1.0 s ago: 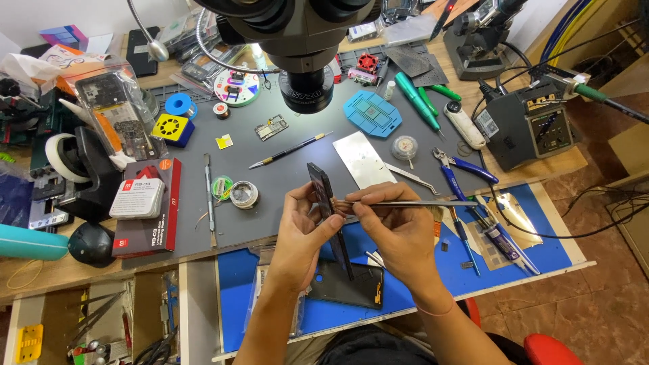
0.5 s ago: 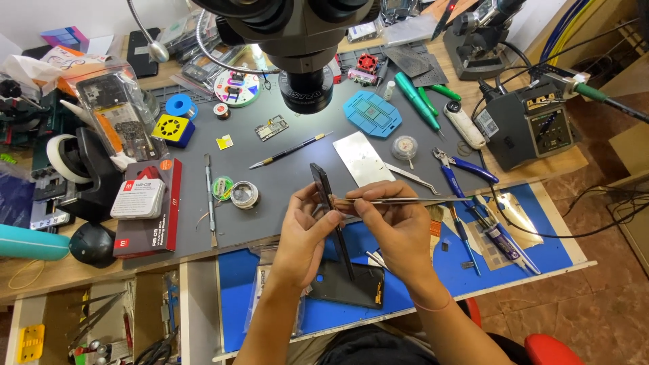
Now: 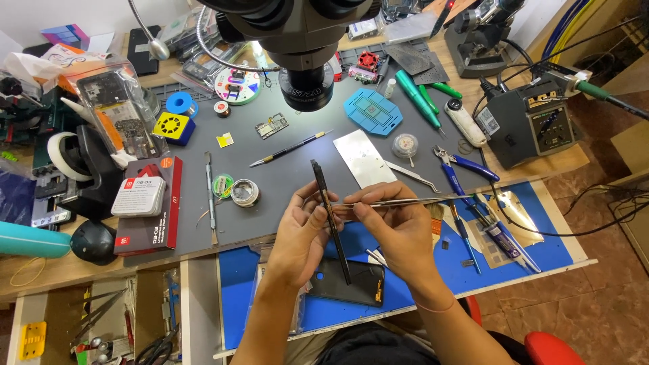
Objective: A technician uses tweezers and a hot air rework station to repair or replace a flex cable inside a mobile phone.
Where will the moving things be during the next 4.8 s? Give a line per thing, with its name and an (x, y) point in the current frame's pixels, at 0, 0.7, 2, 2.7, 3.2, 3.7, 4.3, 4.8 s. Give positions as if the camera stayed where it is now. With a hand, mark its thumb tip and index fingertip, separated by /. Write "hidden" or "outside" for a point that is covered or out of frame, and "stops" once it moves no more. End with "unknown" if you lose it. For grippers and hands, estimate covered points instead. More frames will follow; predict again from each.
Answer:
long straight metal tweezers: (404, 202) (403, 204) (405, 206) (405, 202) (403, 208) (401, 209) (403, 215) (401, 222)
left hand: (319, 207)/(320, 185) (320, 207)/(320, 186) (323, 208)/(319, 187) (326, 207)/(316, 185) (317, 206)/(314, 186) (318, 207)/(312, 185) (322, 207)/(311, 184) (324, 210)/(306, 184)
right hand: (354, 206)/(361, 198) (355, 208)/(362, 201) (355, 210)/(365, 203) (354, 206)/(365, 201) (357, 214)/(365, 207) (354, 217)/(362, 207) (353, 220)/(363, 213) (352, 222)/(363, 220)

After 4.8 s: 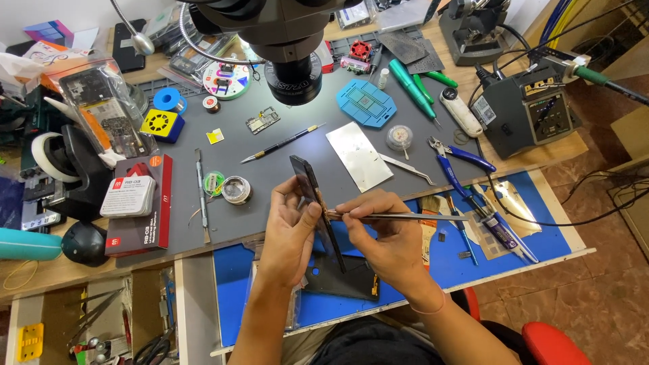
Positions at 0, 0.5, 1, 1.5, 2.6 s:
black mobile phone: (318, 212) (320, 217) (319, 216) (318, 214) (292, 201)
long straight metal tweezers: (396, 216) (398, 213) (396, 221) (396, 221) (395, 269)
left hand: (316, 206)/(298, 179) (311, 204)/(305, 180) (308, 204)/(303, 180) (309, 204)/(301, 180) (289, 191)/(276, 178)
right hand: (344, 218)/(355, 216) (346, 218)/(354, 210) (343, 225)/(352, 214) (342, 225)/(353, 210) (374, 177)/(364, 181)

